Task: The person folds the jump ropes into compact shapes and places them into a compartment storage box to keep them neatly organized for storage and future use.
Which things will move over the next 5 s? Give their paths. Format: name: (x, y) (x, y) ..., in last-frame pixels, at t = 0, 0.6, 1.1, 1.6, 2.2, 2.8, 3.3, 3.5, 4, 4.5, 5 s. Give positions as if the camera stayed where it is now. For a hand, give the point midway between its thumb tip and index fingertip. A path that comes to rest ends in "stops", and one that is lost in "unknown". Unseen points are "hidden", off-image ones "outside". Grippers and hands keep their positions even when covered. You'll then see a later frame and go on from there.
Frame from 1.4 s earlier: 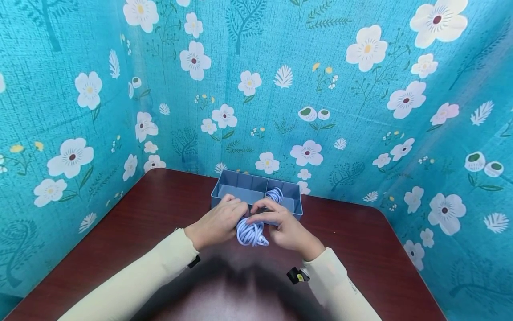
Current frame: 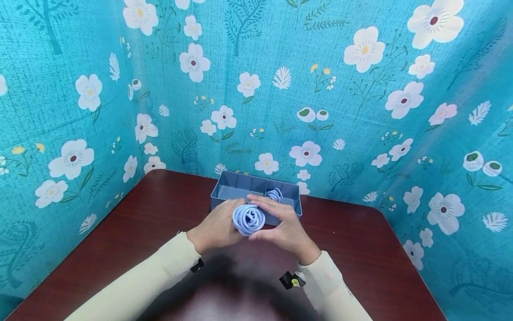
coiled light blue jump rope: (248, 219) (251, 208) (257, 203) (253, 201) (250, 199) (244, 190) (234, 184) (233, 183) (231, 183) (230, 186) (226, 189)
left hand: (258, 219) (258, 220) (242, 210) (222, 192) (214, 189) (217, 193) stops
right hand: (254, 222) (259, 206) (270, 198) (265, 194) (262, 192) (255, 182) (244, 174) (243, 174) (239, 174) (237, 177) (233, 182)

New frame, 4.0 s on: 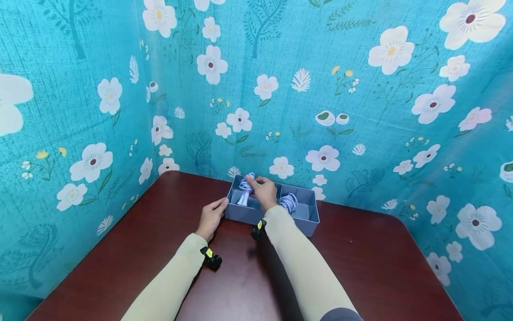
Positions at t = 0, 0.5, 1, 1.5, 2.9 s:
right hand: (254, 178) (252, 180) (247, 186) (248, 188) (265, 187)

